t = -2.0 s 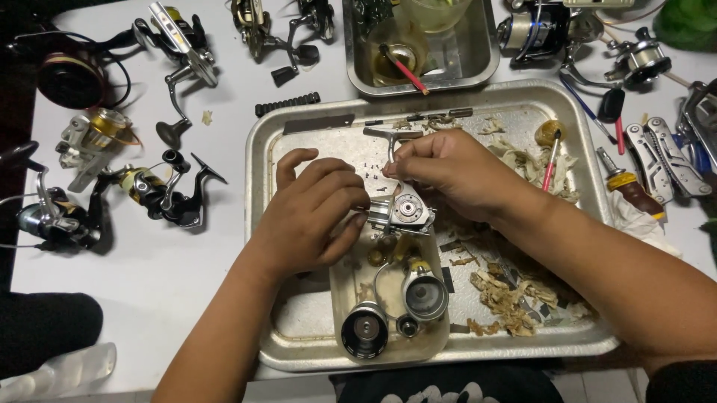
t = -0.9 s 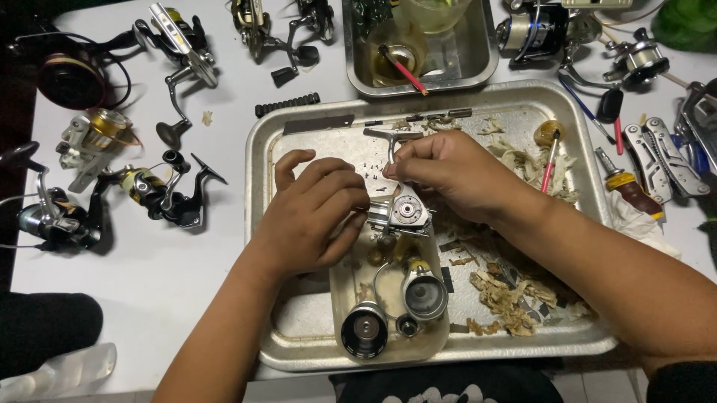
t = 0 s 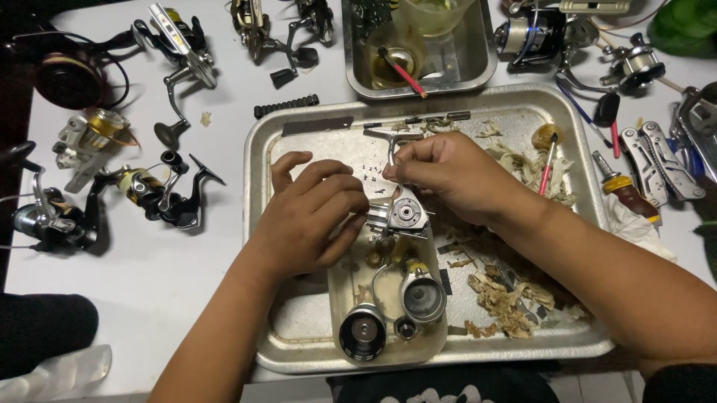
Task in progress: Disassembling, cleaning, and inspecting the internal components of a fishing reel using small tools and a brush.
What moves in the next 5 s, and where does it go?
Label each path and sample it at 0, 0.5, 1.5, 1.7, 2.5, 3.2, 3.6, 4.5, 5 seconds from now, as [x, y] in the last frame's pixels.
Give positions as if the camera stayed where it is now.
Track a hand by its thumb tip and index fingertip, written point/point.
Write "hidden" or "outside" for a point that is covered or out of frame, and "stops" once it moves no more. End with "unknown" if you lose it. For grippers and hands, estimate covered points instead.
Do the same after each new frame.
silver fishing reel body: [402, 208] [402, 209] [401, 211] [399, 212] [399, 209] [399, 210] [398, 210] [369, 197] [359, 184]
left hand: [366, 212]/[363, 208] [364, 214]/[361, 211] [365, 215]/[364, 207] [362, 212]/[362, 208] [362, 214]/[364, 202] [363, 215]/[363, 204] [361, 209]/[362, 206] [362, 223]/[373, 171] [353, 213]/[364, 171]
right hand: [391, 178]/[386, 181] [389, 177]/[381, 181] [387, 174]/[385, 178] [388, 175]/[386, 181] [392, 177]/[390, 182] [393, 177]/[391, 181] [391, 177]/[390, 180] [360, 153]/[364, 159] [502, 72]/[493, 43]

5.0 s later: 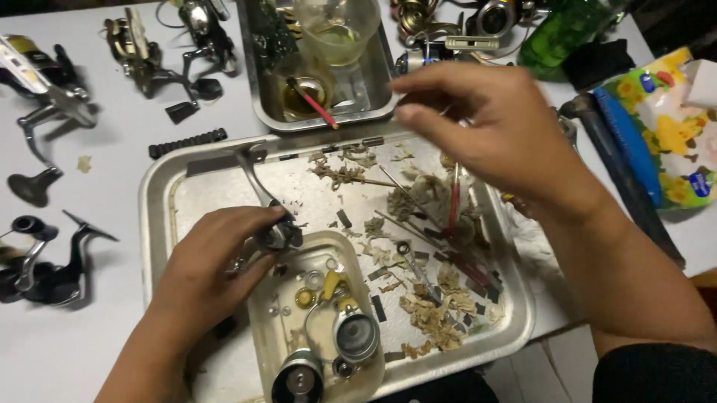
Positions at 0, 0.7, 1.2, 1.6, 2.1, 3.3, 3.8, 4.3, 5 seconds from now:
silver fishing reel body: [276, 227] [264, 214] [266, 214] [268, 213] [300, 198] [306, 180] stops
pink-handled small brush: [455, 196] [453, 189] [474, 182] [498, 144] [487, 132] [368, 190] [355, 205] [368, 205] [363, 205]
left hand: [274, 258]/[279, 214] [265, 237]/[264, 200] [267, 236]/[266, 200] [269, 236]/[266, 198] [292, 222]/[303, 179] [306, 210]/[303, 159] [305, 211]/[307, 162] [302, 211]/[305, 162] [302, 212]/[309, 167]
right hand: [399, 113]/[388, 85] [469, 219]/[451, 208] [491, 184]/[471, 188] [491, 150]/[497, 142] [481, 141]/[482, 133] [386, 193]/[380, 186] [363, 206]/[360, 207] [373, 214]/[376, 206] [368, 213]/[367, 209]

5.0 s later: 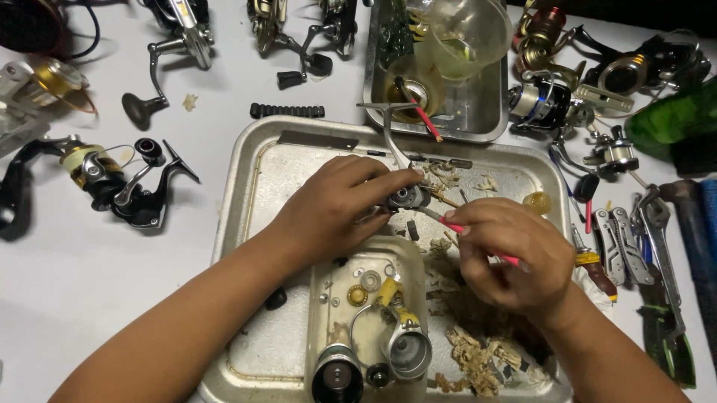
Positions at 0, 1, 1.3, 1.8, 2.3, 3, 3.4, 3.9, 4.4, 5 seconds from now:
silver fishing reel body: [406, 191] [404, 192] [404, 192] [403, 192] [402, 191] [396, 184] [395, 185] [396, 183] stops
pink-handled small brush: [474, 235] [484, 228] [492, 228] [488, 214] [489, 218] [464, 235] [471, 236] [472, 236] [647, 173] [589, 195]
left hand: [384, 215]/[416, 177] [384, 219]/[416, 174] [385, 220]/[412, 172] [384, 219]/[412, 174] [386, 217]/[411, 174] [392, 218]/[402, 164] stops
right hand: [464, 241]/[467, 237] [479, 226]/[478, 226] [485, 228]/[482, 226] [481, 219]/[480, 209] [481, 225]/[482, 216] [456, 237]/[461, 235] [463, 235]/[464, 237] [466, 237]/[469, 235] [640, 168]/[646, 162] [588, 196]/[585, 189]

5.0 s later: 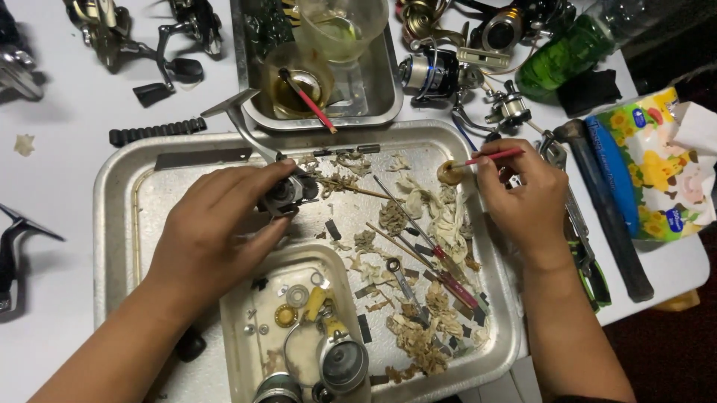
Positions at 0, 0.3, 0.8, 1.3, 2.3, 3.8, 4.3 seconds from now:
silver fishing reel body: [283, 188] [284, 187] [283, 187] [282, 189] [292, 202] [297, 215] [297, 217]
pink-handled small brush: [487, 158] [491, 156] [503, 152] [516, 145] [415, 166] [391, 220] [393, 223]
left hand: [287, 220]/[287, 166] [290, 220]/[287, 166] [289, 223]/[288, 167] [290, 219]/[287, 167] [274, 230]/[291, 174] [292, 233]/[297, 191] [297, 234]/[298, 192]
right hand: [486, 159]/[483, 152] [488, 154]/[489, 148] [502, 148]/[501, 138] [519, 137]/[519, 130] [411, 167]/[409, 153] [377, 229]/[374, 217] [377, 231]/[377, 219]

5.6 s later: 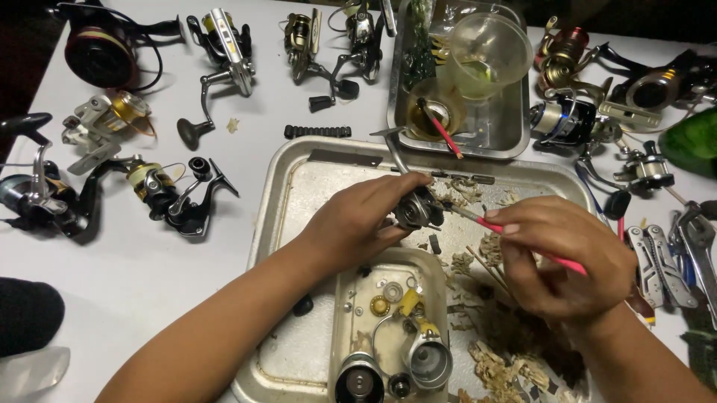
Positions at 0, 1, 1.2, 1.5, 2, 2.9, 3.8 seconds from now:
silver fishing reel body: [414, 205] [414, 206] [415, 207] [411, 211] [403, 207] [398, 187] [398, 180]
pink-handled small brush: [515, 236] [539, 246] [586, 227] [639, 209] [630, 208] [629, 210] [635, 205]
left hand: [402, 232]/[423, 181] [400, 226]/[422, 183] [403, 227]/[427, 188] [411, 230]/[427, 189] [390, 227]/[415, 187] [385, 213]/[408, 170] [395, 213]/[403, 146]
right hand: [508, 236]/[506, 231] [528, 250]/[537, 242] [570, 231]/[585, 219] [652, 209]/[649, 192] [623, 206]/[625, 201] [622, 209]/[617, 198] [632, 198]/[633, 191]

